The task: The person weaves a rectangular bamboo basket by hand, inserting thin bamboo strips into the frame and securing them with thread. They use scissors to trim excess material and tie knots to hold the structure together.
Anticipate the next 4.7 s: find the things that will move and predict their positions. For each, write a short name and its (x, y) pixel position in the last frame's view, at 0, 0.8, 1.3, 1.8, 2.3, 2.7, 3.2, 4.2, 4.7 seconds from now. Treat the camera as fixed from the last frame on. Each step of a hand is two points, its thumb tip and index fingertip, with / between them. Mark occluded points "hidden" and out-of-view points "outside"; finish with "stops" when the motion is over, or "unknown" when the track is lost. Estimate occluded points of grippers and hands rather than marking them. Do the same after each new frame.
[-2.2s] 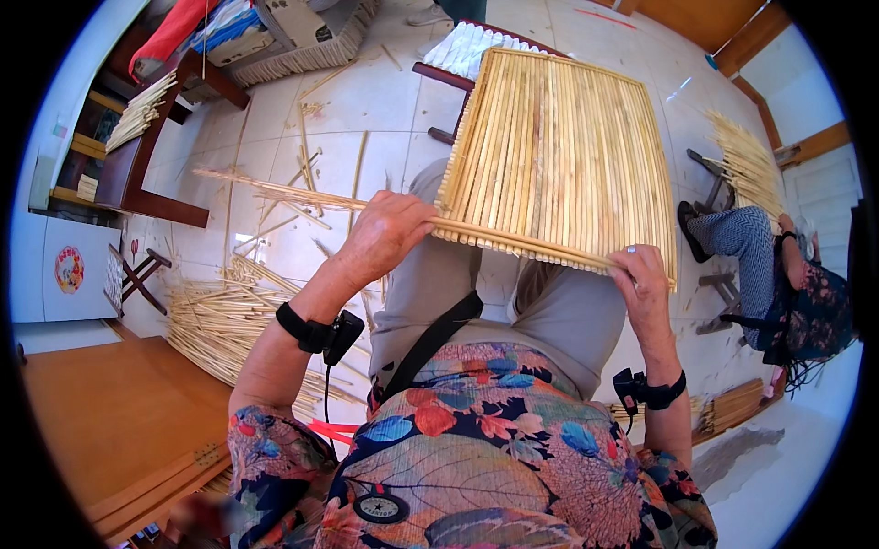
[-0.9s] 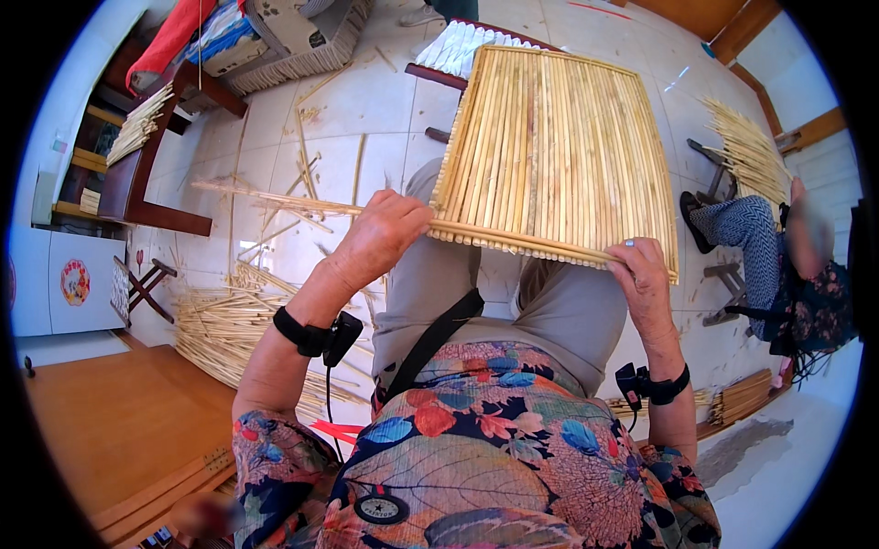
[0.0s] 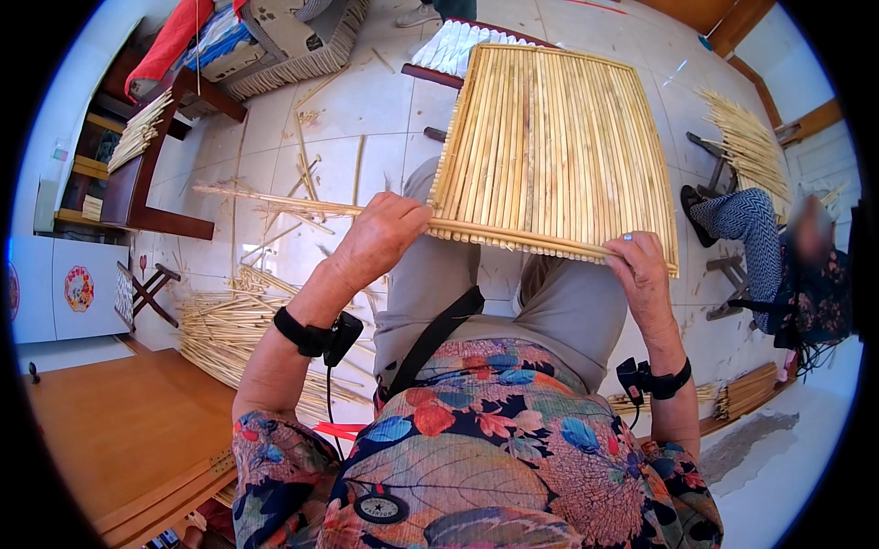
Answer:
rectangular woven bamboo panel: (552, 148) (568, 153) (575, 158) (592, 171) (597, 169) (585, 173) (580, 171) (582, 172) (589, 171)
pair of long bamboo strips: (434, 224) (489, 227) (487, 232) (504, 236) (513, 234) (506, 235) (502, 242) (506, 236) (508, 227)
left hand: (416, 231)/(426, 216) (476, 246)/(487, 223) (574, 257)/(587, 246) (567, 252)/(583, 243) (567, 251)/(584, 239) (564, 254)/(583, 243) (560, 266)/(581, 251) (560, 267)/(595, 251) (563, 257)/(598, 240)
right hand: (609, 262)/(611, 246) (602, 260)/(605, 245) (593, 261)/(597, 243) (663, 285)/(663, 280) (629, 270)/(638, 255) (614, 270)/(621, 257) (609, 277)/(615, 263) (605, 265)/(609, 254) (663, 246)/(670, 235)

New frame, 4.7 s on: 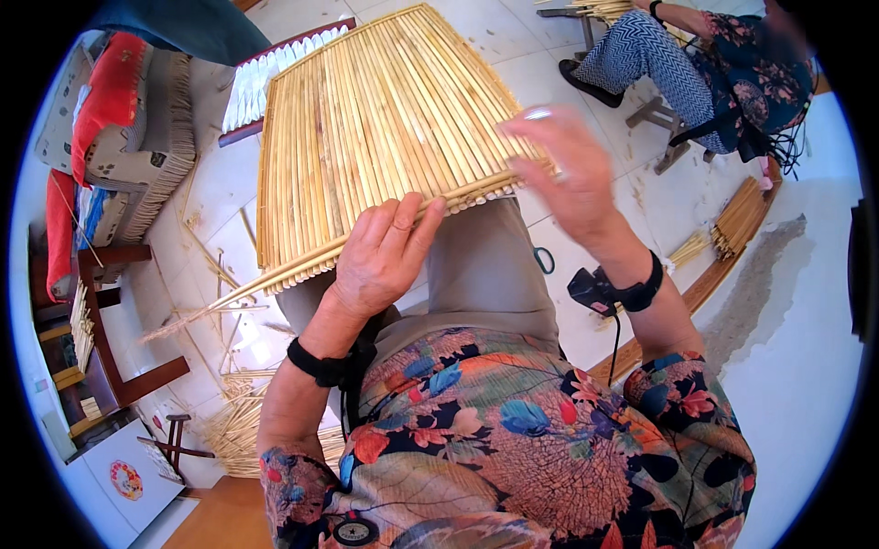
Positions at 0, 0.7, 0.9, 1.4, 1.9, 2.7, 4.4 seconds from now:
rectangular woven bamboo panel: (385, 135) (388, 129) (386, 131) (374, 105) (358, 35) (363, 28) outside
pair of long bamboo strips: (336, 247) (337, 246) (333, 247) (297, 221) (214, 136) (222, 117) (74, 214)
needle with white thread: hidden (499, 204) (478, 203) (470, 187) (556, 192) (628, 184) outside
left hand: (416, 233)/(436, 196) (414, 228)/(433, 190) (408, 229)/(429, 191) (384, 196)/(411, 142) (320, 82)/(349, 10) (328, 78)/(348, 10) (180, 28)/outside
right hand: (507, 159)/(507, 141) (500, 202)/(490, 193) (479, 204)/(466, 203) (486, 208)/(489, 198) (570, 216)/(562, 211) (680, 234)/(676, 232) outside

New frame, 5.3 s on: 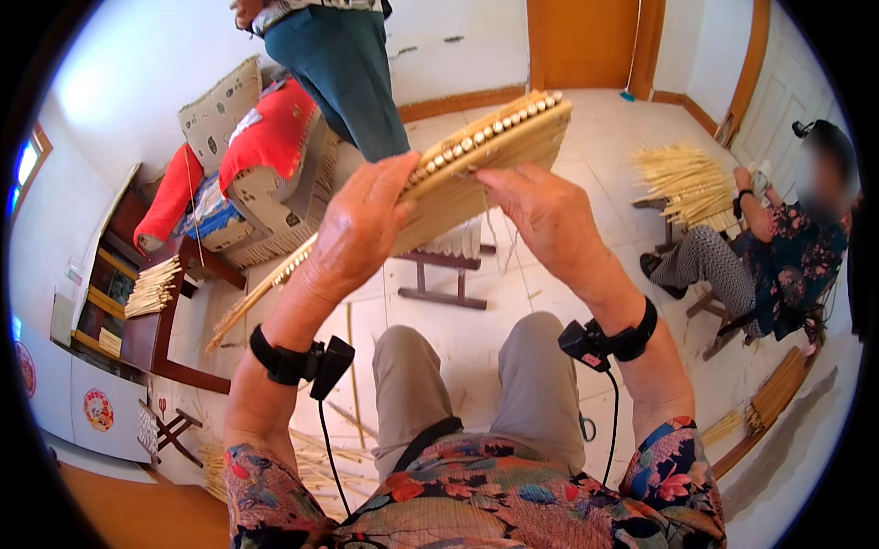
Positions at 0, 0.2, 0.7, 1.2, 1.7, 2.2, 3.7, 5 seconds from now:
rectangular woven bamboo panel: (450, 189) (433, 180) (421, 182) (418, 180) (422, 192) (436, 237) (446, 260) (444, 239)
pair of long bamboo strips: (302, 253) (294, 250) (278, 269) (277, 267) (296, 282) (339, 312) (350, 326) (331, 313)
needle with white thread: (481, 181) (466, 171) (450, 161) (445, 158) (469, 209) (479, 286) (491, 328) (502, 286)
left hand: (401, 204)/(413, 152) (392, 200)/(399, 147) (381, 198)/(382, 145) (378, 197)/(378, 144) (394, 231)/(396, 178) (416, 295)/(417, 251) (419, 328)/(426, 284) (410, 293)/(403, 258)
right hand: (494, 191)/(484, 174) (484, 182)/(471, 165) (468, 173)/(453, 158) (466, 173)/(452, 157) (478, 201)/(473, 192) (500, 279)/(487, 253) (520, 301)/(500, 282) (525, 289)/(521, 281)

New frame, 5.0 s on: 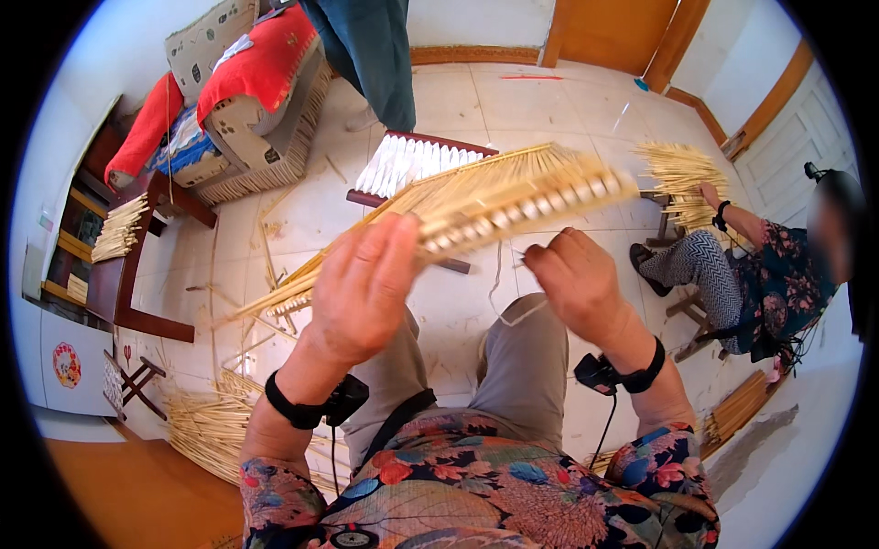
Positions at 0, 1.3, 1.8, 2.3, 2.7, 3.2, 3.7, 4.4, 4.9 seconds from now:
rectangular woven bamboo panel: (460, 203) (469, 295) (446, 297) (460, 298) (469, 295) (466, 292) (448, 319) (449, 330) (453, 327)
pair of long bamboo strips: (310, 281) (286, 314) (295, 327) (314, 324) (325, 325) hidden hidden hidden (266, 399)
needle with white thread: (511, 264) (559, 327) (633, 321) (627, 325) (507, 267) (486, 236) (473, 259) (478, 272) (486, 276)
left hand: (408, 262)/(411, 222) (435, 247)/(440, 201) (427, 266)/(429, 236) (452, 274)/(455, 247) (450, 273)/(452, 244) (429, 265)/(427, 223) (412, 297)/(407, 246) (411, 309)/(407, 256) (414, 311)/(410, 258)
right hand: (536, 271)/(534, 262) (621, 264)/(617, 247) (731, 297)/(725, 280) (715, 327)/(711, 315) (514, 290)/(510, 277) (507, 267)/(502, 244) (507, 292)/(492, 265) (510, 303)/(491, 276) (517, 302)/(499, 280)

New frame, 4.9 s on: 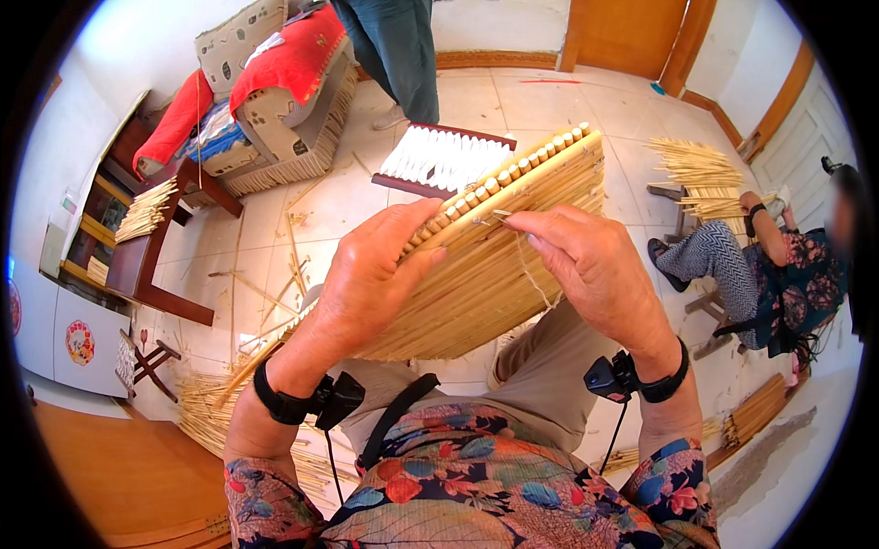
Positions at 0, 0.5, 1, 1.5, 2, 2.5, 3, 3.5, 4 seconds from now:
rectangular woven bamboo panel: (474, 272) (502, 290) (502, 318) (511, 316) stops
pair of long bamboo strips: (282, 334) (387, 313) (408, 335) (417, 336) (418, 339) (419, 342) stops
needle with white thread: (505, 218) (547, 313) (540, 339) (547, 346) (552, 347) (551, 355) stops
left hand: (437, 255)/(435, 203) (476, 313)/(495, 272) (479, 341)/(494, 303) (483, 344)/(501, 305) (485, 347)/(502, 306) (482, 350)/(501, 312) (483, 353)/(502, 315) stops
right hand: (535, 244)/(517, 222) (563, 319)/(549, 297) (542, 343)/(537, 326) (551, 351)/(545, 333) (557, 348)/(549, 331) (548, 346)/(544, 331) (548, 346)/(546, 332) (558, 354)/(557, 339) (557, 354)/(555, 339)

